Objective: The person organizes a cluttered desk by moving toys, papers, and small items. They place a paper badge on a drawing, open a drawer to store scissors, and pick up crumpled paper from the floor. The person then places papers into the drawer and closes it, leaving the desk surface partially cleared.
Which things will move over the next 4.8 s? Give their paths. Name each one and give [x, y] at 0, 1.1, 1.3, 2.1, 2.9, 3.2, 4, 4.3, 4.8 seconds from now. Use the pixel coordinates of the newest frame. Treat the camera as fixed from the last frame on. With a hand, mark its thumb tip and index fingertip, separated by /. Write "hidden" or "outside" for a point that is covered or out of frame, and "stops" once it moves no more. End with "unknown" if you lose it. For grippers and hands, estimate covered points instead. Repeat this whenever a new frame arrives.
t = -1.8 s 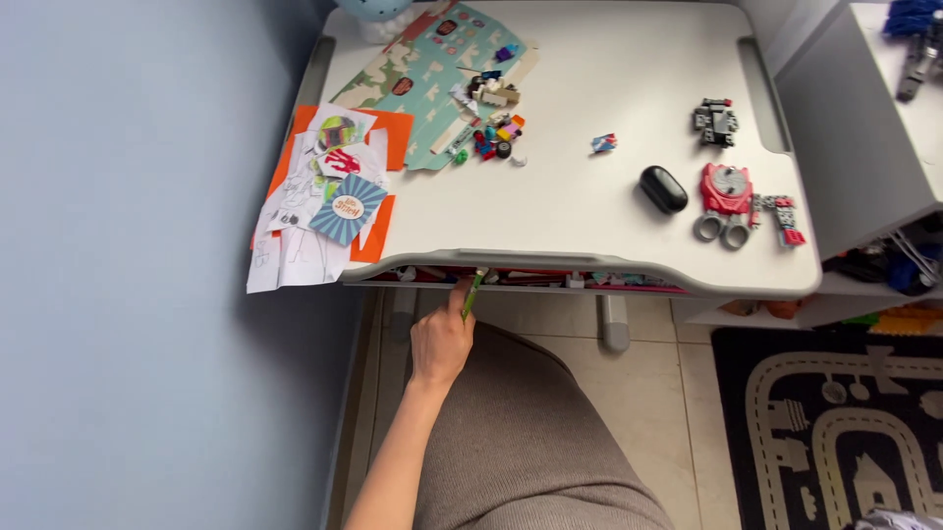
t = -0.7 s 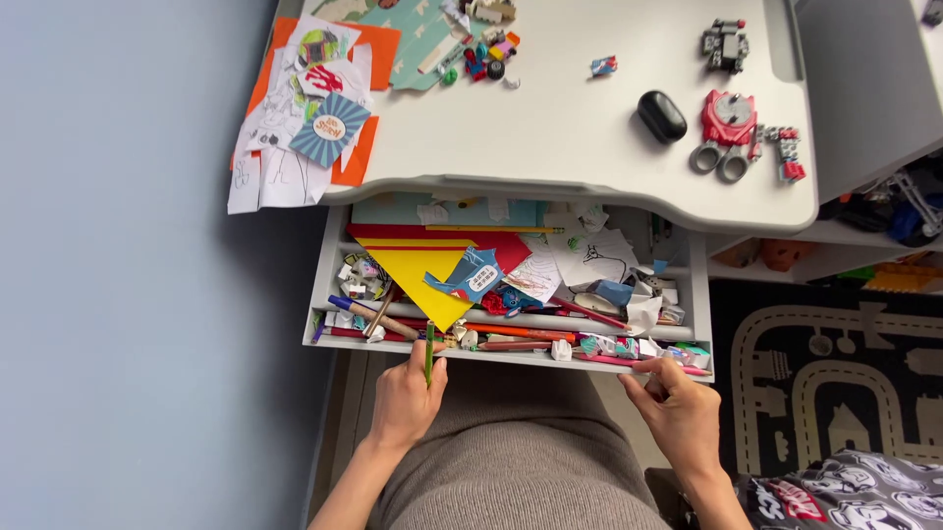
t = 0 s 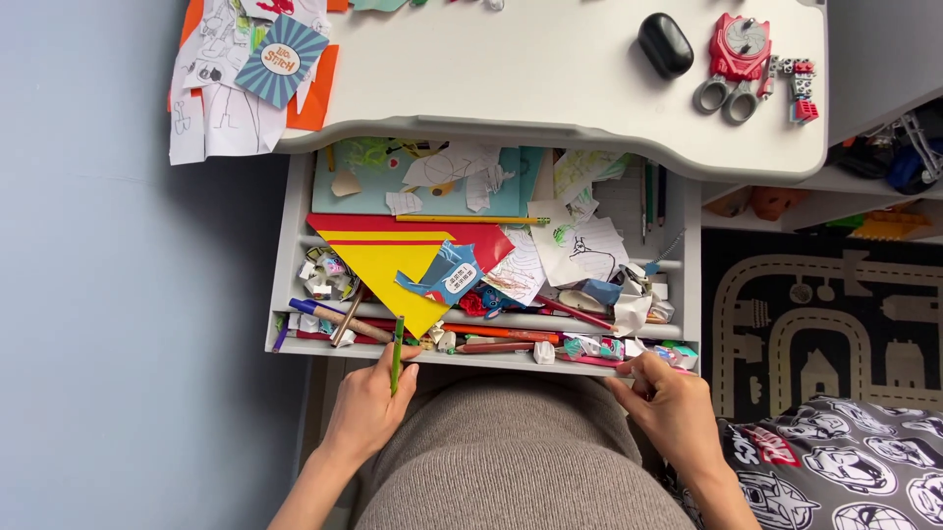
white desk drawer: [486, 258] [492, 263] [492, 263] [503, 241] [497, 176] [493, 168] [488, 168] [490, 178] [481, 205]
green pencil: [396, 355] [509, 220] [509, 220] [509, 220] hidden hidden hidden hidden hidden
green-handled scissors: hidden [621, 335] [643, 373] hidden hidden hidden [588, 296] [630, 255] [591, 199]
left hand: [413, 371]/[416, 353] [475, 195]/[473, 217] [444, 169]/[490, 211] [468, 252]/[465, 298] [497, 285]/[473, 335] [500, 286]/[470, 332] [474, 172]/[486, 187] [469, 185]/[487, 203] [470, 245]/[485, 263]
right hand: [610, 384]/[643, 392] [603, 334]/[600, 333] [614, 314]/[585, 312] [582, 335]/[592, 332] [578, 197]/[590, 196] [577, 185]/[590, 182] [626, 267]/[601, 273] [679, 266]/[670, 260] [634, 227]/[624, 205]

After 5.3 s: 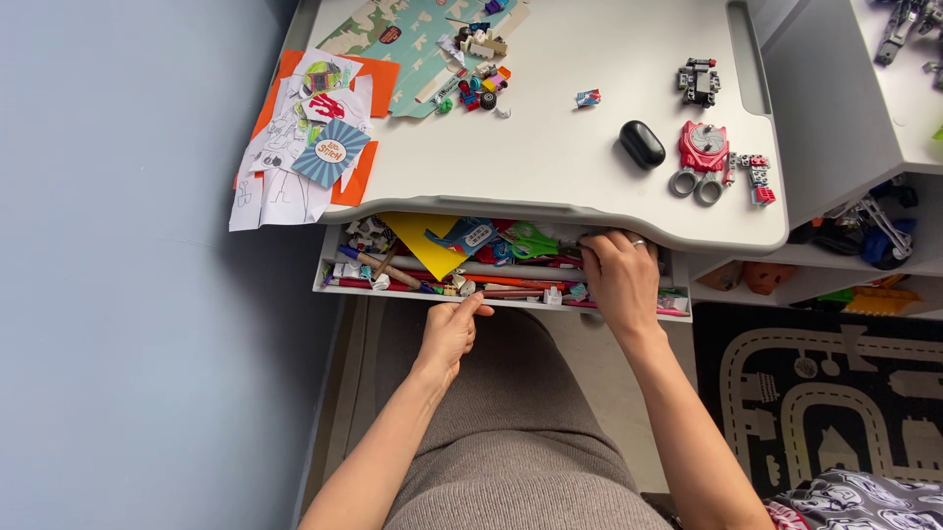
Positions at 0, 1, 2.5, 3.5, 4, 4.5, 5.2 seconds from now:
white desk drawer: [501, 268] [496, 233] [486, 220] stops
small orange toy piece: hidden hidden [658, 199] [739, 122] [747, 127] [727, 122] [727, 122]
left hand: [481, 298]/[492, 311] [482, 235]/[493, 248] [554, 207]/[593, 210] [596, 243]/[582, 178] [592, 244]/[580, 181] [452, 202]/[424, 161] [355, 241]/[338, 155]
right hand: [585, 251]/[586, 245] [601, 296]/[594, 286] [641, 212]/[643, 195] [735, 144]/[739, 116] [766, 135]/[753, 109] [616, 194]/[610, 163] [490, 224]/[479, 201]

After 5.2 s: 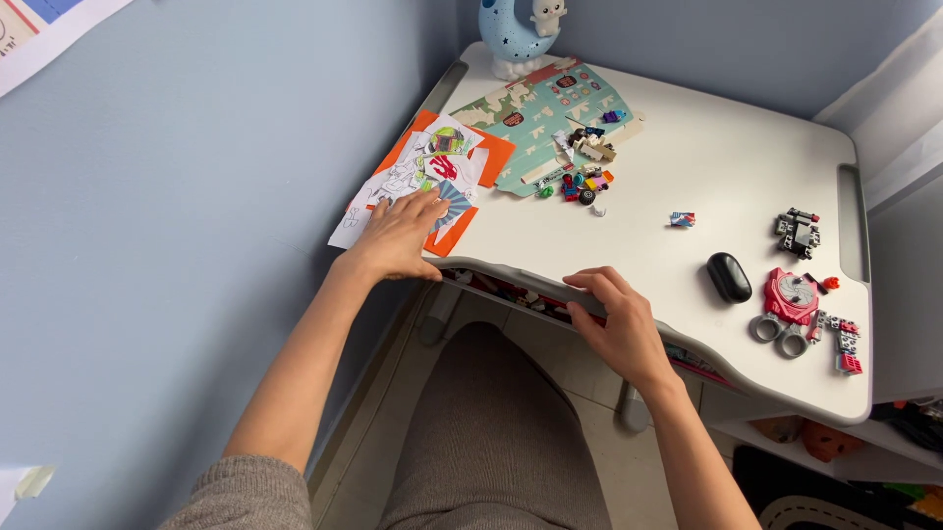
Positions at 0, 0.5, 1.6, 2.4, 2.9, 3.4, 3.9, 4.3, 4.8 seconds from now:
bunch of colorful Lego figures: [584, 184] [584, 184] [637, 193] stops
white paper scraps: [541, 171] [541, 171] hidden hidden [580, 182] [585, 232] [564, 229] [564, 231] [586, 244]
left hand: [439, 282]/[448, 204] [502, 215]/[508, 178] [555, 156]/[554, 147] [564, 138]/[560, 140] [589, 183]/[592, 176] [573, 208]/[596, 210] [560, 207]/[577, 210] [561, 210]/[576, 213] [582, 222]/[596, 222]
right hand: [571, 307]/[568, 283] [572, 219]/[573, 177] [600, 220]/[596, 214] [597, 203]/[596, 195] [618, 199]/[621, 178] [621, 230]/[615, 212] [651, 251]/[662, 228] [655, 245]/[653, 240] [625, 248]/[622, 235]

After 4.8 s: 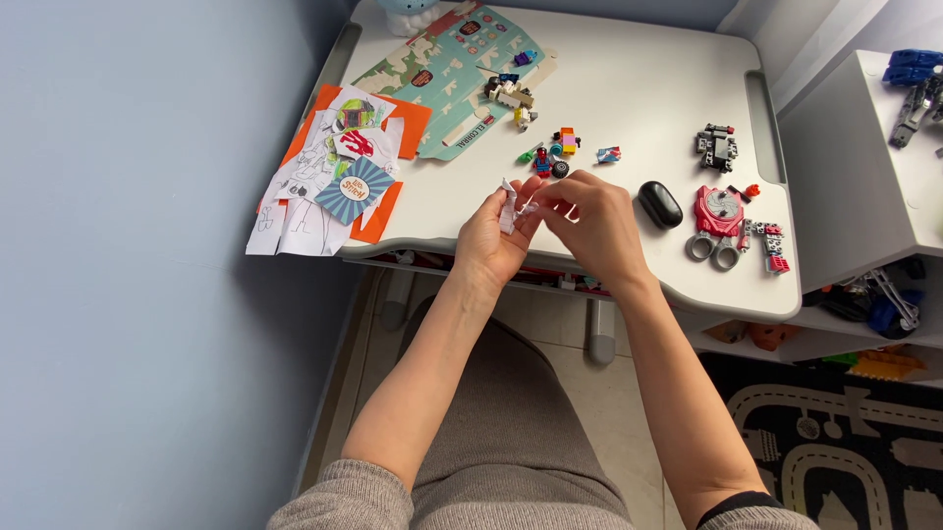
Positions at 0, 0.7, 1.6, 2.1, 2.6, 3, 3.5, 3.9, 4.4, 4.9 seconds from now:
small black toy wheel: [560, 169] [566, 170] hidden hidden hidden [593, 179] stops
white paper scraps: [511, 209] [505, 207] [508, 206] [507, 211] [514, 229] [494, 241] [477, 273] [463, 299] hidden hidden
left hand: [503, 188]/[516, 184] [499, 187]/[512, 183] [502, 185]/[516, 180] [501, 190]/[514, 185] [507, 207]/[518, 203] [493, 227]/[501, 226] [460, 261]/[474, 281] [451, 274]/[469, 289] [373, 329]/[401, 370] [382, 402]/[390, 440]
right hand: [547, 210]/[541, 196] [566, 178]/[573, 163] [577, 157]/[573, 151] [573, 160]/[568, 155] [546, 212]/[541, 211] [499, 272]/[500, 211] [466, 308]/[453, 287] [459, 334]/[445, 322] [524, 256]/[526, 229] [534, 258]/[532, 244]

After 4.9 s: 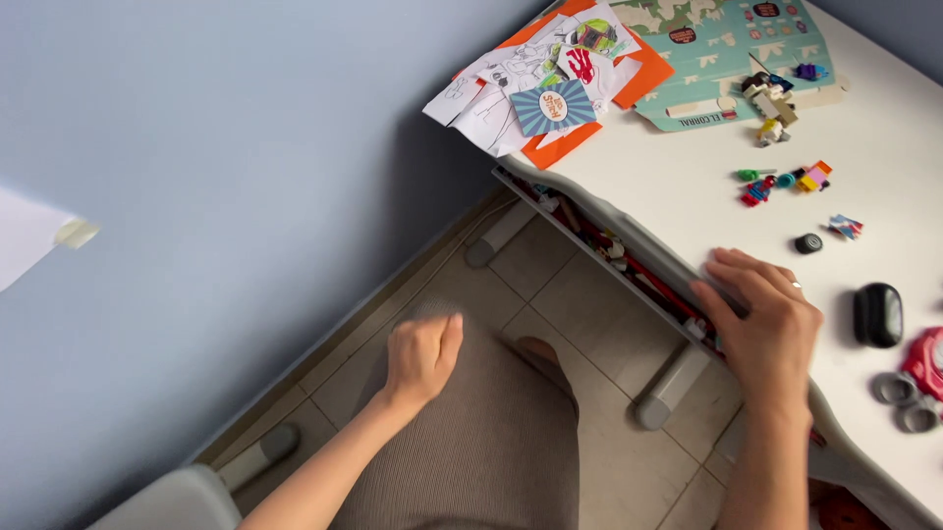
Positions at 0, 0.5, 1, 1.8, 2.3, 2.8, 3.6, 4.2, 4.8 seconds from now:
left hand: [456, 319]/[440, 358] [497, 333]/[468, 352] [517, 435]/[481, 446] unknown
right hand: [696, 284]/[707, 268] [700, 274]/[700, 230] [697, 301]/[726, 216] unknown

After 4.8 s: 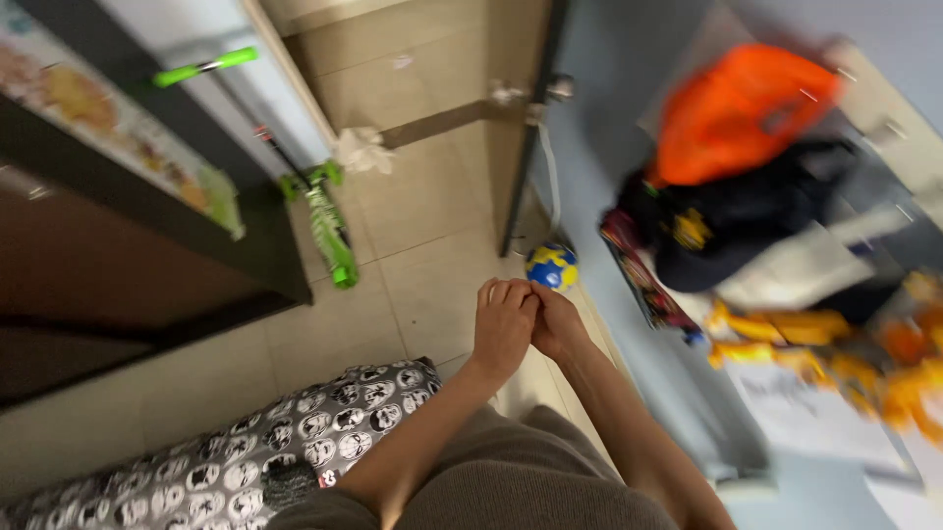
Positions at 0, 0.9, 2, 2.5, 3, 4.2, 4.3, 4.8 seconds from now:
white paper scraps: hidden hidden [405, 42] outside [402, 68] [402, 68] [402, 68] hidden
left hand: [534, 303]/[535, 300] [386, 117]/[384, 114] [305, 38]/[312, 43] outside outside [275, 66]/[279, 67] [273, 82]/[276, 86] [258, 164]/[258, 197]
right hand: [533, 281]/[517, 283] [389, 129]/[385, 137] [403, 25]/[399, 28] outside outside [264, 50]/[275, 73] [253, 77]/[265, 99] [247, 223]/[274, 250]

